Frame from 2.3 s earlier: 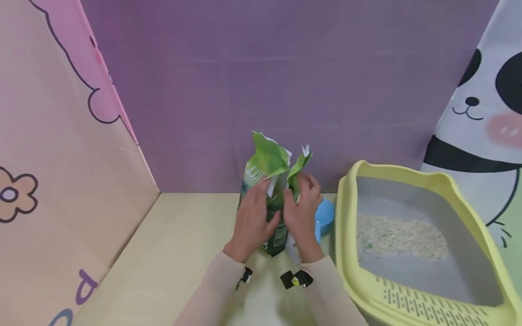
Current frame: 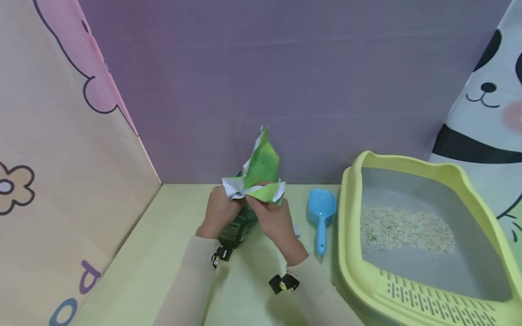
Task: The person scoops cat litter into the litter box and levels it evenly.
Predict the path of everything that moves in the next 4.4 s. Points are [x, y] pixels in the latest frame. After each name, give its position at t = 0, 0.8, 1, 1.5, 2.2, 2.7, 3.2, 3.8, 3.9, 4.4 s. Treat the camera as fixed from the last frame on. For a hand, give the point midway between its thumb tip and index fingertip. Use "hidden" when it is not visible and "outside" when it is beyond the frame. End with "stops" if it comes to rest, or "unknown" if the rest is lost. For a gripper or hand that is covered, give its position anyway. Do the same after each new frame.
green cat litter bag: [250, 192] [260, 196] [263, 197] [270, 199] [269, 203] [267, 201] [264, 200] [267, 203] stops
left hand: [244, 194] [249, 200] [254, 205] [263, 210] [284, 203] [277, 207] [267, 205] [269, 208] [268, 209] [279, 198]
right hand: [250, 193] [265, 183] [264, 192] [283, 197] [291, 194] [293, 173] [268, 188] [270, 200] [271, 200] [277, 191]

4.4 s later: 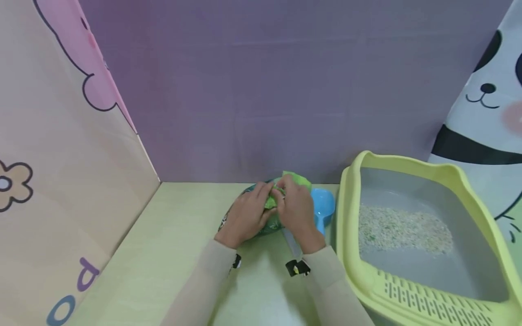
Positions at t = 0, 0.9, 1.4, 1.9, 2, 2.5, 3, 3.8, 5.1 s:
green cat litter bag: [266, 205] [264, 196] [253, 192] [252, 192] [251, 192] [241, 192] [251, 192] [249, 198] [245, 191]
white sealing clip: [289, 236] [289, 236] [284, 231] [277, 240] [276, 241] [279, 221] [280, 187] [274, 204] [260, 213]
left hand: [277, 197] [260, 194] [241, 186] [241, 184] [241, 183] [230, 184] [247, 189] [244, 193] [248, 186]
right hand: [276, 190] [294, 172] [287, 217] [285, 235] [284, 236] [283, 209] [286, 182] [272, 193] [256, 198]

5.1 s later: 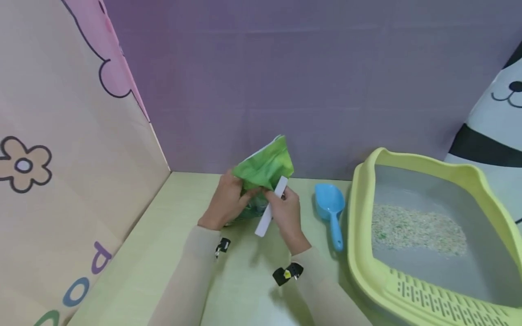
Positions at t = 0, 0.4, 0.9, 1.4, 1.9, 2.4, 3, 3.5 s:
green cat litter bag: [257, 184] [258, 190] [263, 200] [266, 201] [268, 200] [267, 201] [268, 201] hidden
white sealing clip: [272, 206] [276, 202] [272, 194] [283, 197] [291, 192] [317, 207] [329, 222] hidden
left hand: [261, 178] [265, 189] [274, 203] [283, 208] stops
right hand: [268, 191] [261, 183] [281, 204] [290, 207] [298, 202] [292, 194] [307, 204] unknown

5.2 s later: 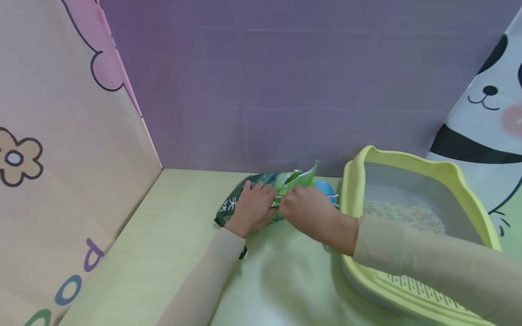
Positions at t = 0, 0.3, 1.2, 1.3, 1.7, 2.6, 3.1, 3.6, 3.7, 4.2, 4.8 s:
white sealing clip: [303, 199] [304, 196] [297, 188] [298, 188] hidden hidden [282, 196] [285, 197] [285, 197] [283, 191] hidden
left hand: [275, 203] [276, 203] [274, 204] [274, 205] [274, 203] [282, 202] [285, 198] [284, 199] [284, 199] [278, 194] unknown
right hand: [295, 206] [292, 202] [289, 191] [288, 191] [279, 195] [278, 198] [279, 198] [282, 200] [283, 199] [280, 192] unknown

